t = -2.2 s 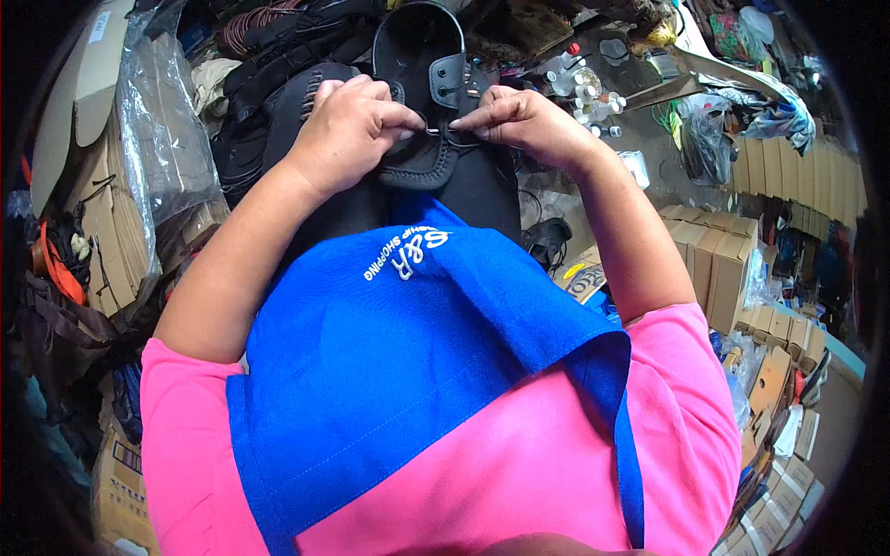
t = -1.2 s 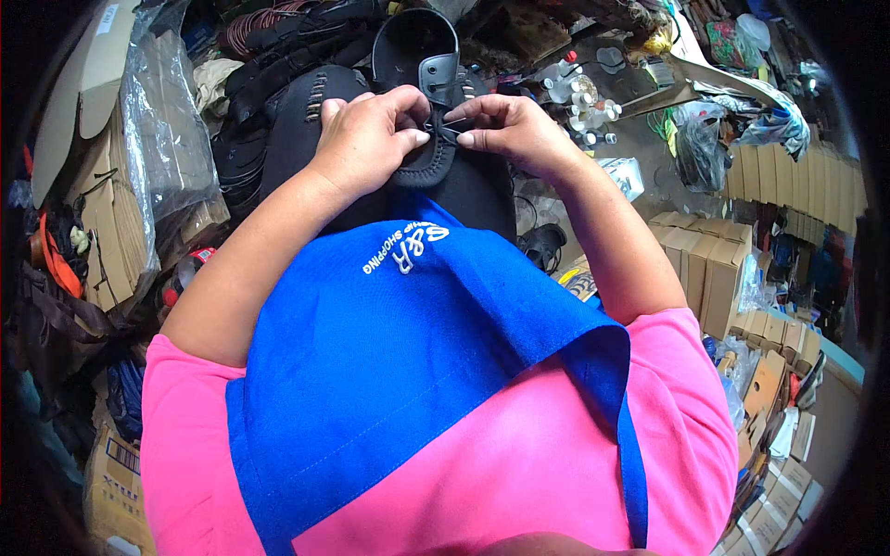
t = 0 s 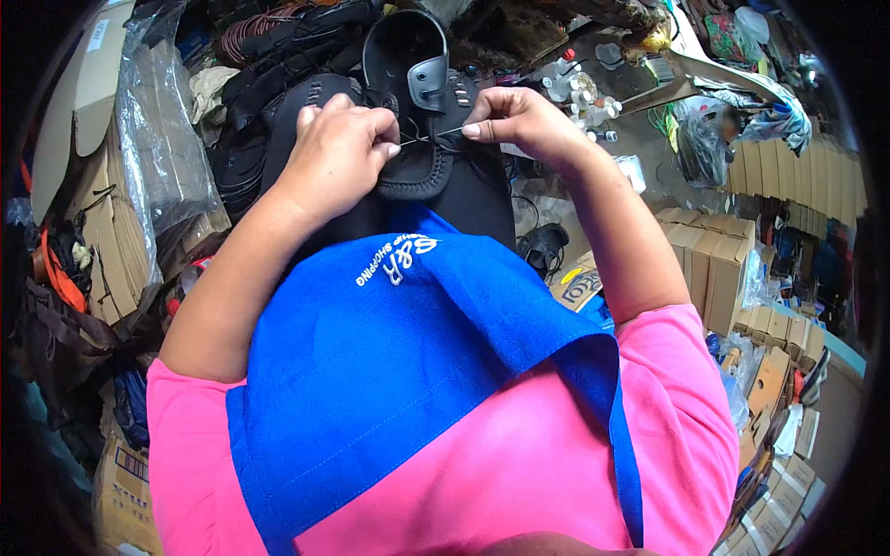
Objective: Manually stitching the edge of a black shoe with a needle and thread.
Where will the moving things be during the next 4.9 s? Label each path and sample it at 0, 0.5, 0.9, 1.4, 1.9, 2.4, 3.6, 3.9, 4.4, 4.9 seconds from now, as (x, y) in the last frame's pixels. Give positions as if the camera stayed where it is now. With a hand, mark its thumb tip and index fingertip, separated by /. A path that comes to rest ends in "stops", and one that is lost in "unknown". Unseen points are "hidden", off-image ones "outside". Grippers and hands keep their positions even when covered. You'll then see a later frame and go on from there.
black thread: (445, 142) (464, 143) (458, 132) (436, 139) (446, 125) (432, 132) (446, 135) (443, 134) (438, 132) (438, 124)
metal sewing needle: (452, 131) (495, 149) (504, 116) (516, 72) (527, 27) hidden hidden hidden hidden hidden
left hand: (387, 149)/(386, 142) (413, 142)/(412, 133) (412, 142)/(406, 139) (345, 173)/(350, 168) (339, 95)/(359, 119) (322, 135)/(327, 101) (416, 137)/(438, 124) (415, 130)/(427, 117) (414, 125)/(412, 74) (338, 103)/(306, 128)
right hand: (466, 137)/(475, 133) (498, 152)/(500, 153) (486, 96)/(491, 85) (495, 132)/(490, 127) (527, 35)/(503, 39) (538, 106)/(528, 92) (483, 144)/(459, 133) (460, 140)/(458, 137) (453, 145)/(451, 130) (552, 86)/(532, 97)

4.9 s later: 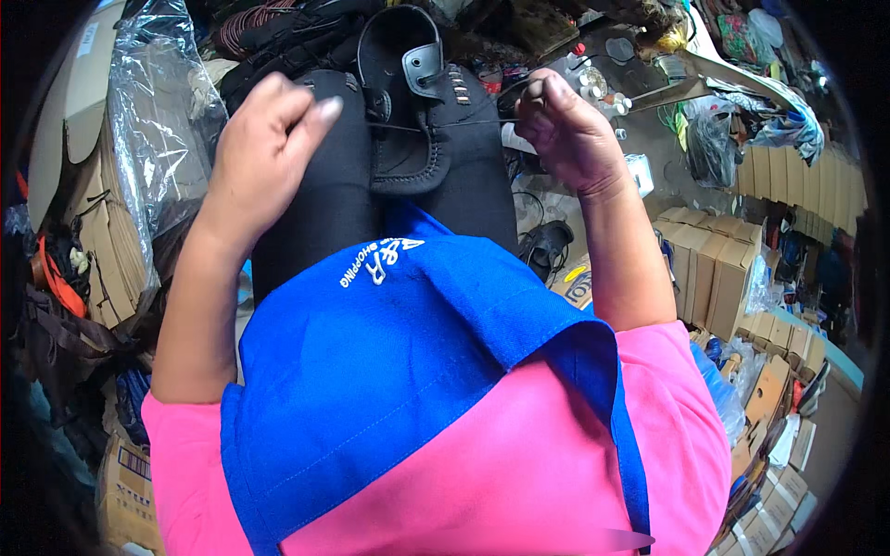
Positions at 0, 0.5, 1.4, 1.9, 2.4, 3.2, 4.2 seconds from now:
black thread: (438, 126) (433, 130) (454, 136) (454, 135) (466, 133) (464, 131) (457, 131)
left hand: (332, 106)/(300, 131) (326, 44)/(315, 101) (397, 202)/(428, 148) (402, 188)/(429, 147) (416, 113)/(425, 59) (432, 114)/(443, 101) (433, 119)/(444, 101)
right hand: (560, 86)/(539, 98) (470, 148)/(503, 152) (536, 85)/(513, 83) (491, 155)/(509, 148) (494, 132)/(478, 119) (484, 120)/(470, 110) (468, 136)/(462, 122)

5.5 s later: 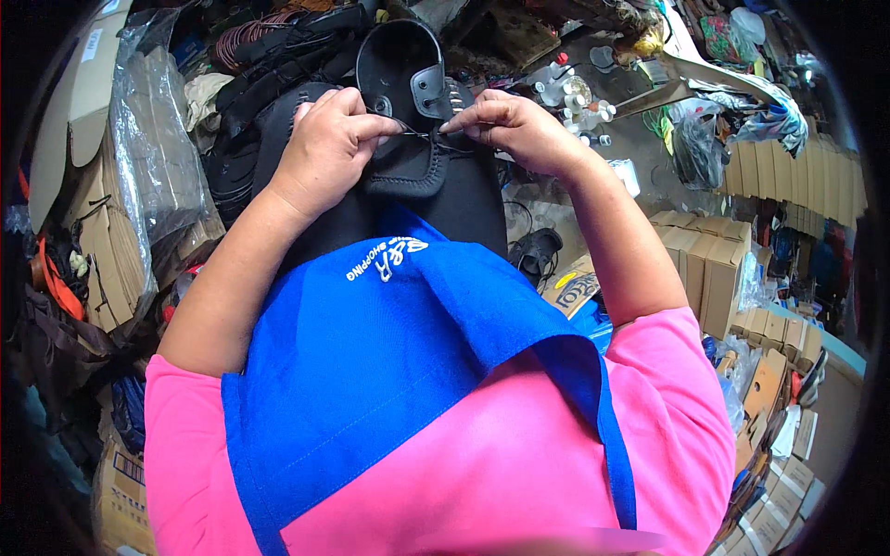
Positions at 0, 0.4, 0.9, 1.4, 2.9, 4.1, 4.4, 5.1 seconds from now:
black thread: (448, 143) (447, 143) (444, 142) (437, 137) (451, 125) (467, 137) (465, 131) (427, 134)
metal sewing needle: (434, 132) (433, 132) (431, 132) (437, 128) hidden (477, 120) (480, 117) hidden
left hand: (375, 137)/(393, 129) (379, 139)/(395, 131) (394, 142)/(410, 126) (407, 141)/(408, 126) (399, 140)/(400, 134) (441, 137)/(408, 141) (440, 143)/(404, 140) (380, 149)/(382, 146)
right hand: (470, 138)/(445, 130) (469, 139)/(444, 130) (464, 147)/(442, 131) (447, 144)/(434, 125) (498, 117)/(484, 91) (493, 139)/(498, 136) (497, 113)/(499, 111) (466, 133)/(453, 128)

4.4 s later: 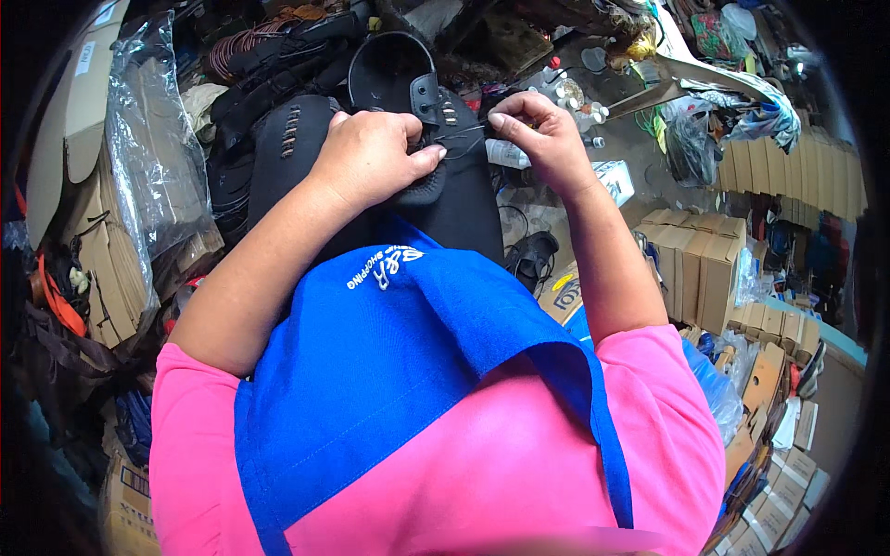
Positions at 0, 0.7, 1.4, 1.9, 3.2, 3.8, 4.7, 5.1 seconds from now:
black thread: (462, 140) (424, 144) (411, 145) (438, 134) (433, 142) (429, 141) stops
metal sewing needle: (476, 126) hidden hidden (442, 124) (436, 139) hidden hidden hidden
left hand: (437, 153)/(401, 151) (378, 161)/(379, 158) (285, 134)/(298, 154) (403, 134)/(399, 84) (405, 153)/(430, 139) (406, 144)/(415, 122) (318, 106)/(318, 91) (353, 82)/(386, 103)
right hand: (493, 122)/(494, 119) (462, 142)/(449, 138) (535, 74)/(513, 82) (467, 123)/(455, 111) (465, 150)/(445, 145) (454, 149)/(442, 142) (471, 143)/(467, 138) (446, 157)/(470, 165)

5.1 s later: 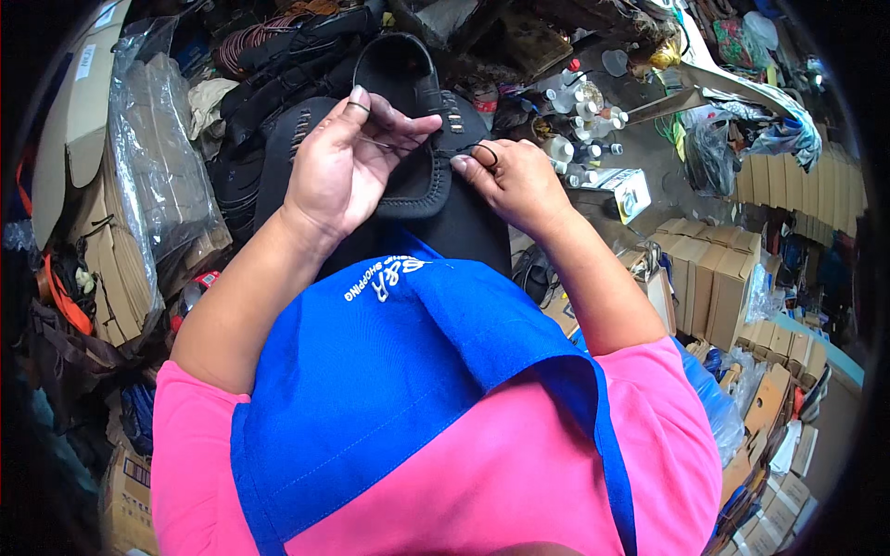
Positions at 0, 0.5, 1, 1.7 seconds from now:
black thread: (434, 152) (435, 151) (468, 163) (454, 178)
left hand: (358, 87)/(392, 111) (313, 116)/(331, 79) (431, 135)/(425, 107) (423, 150)/(432, 130)
right hand: (457, 165)/(482, 174) (476, 176)/(498, 185) (562, 145)/(515, 145) (479, 209)/(503, 202)

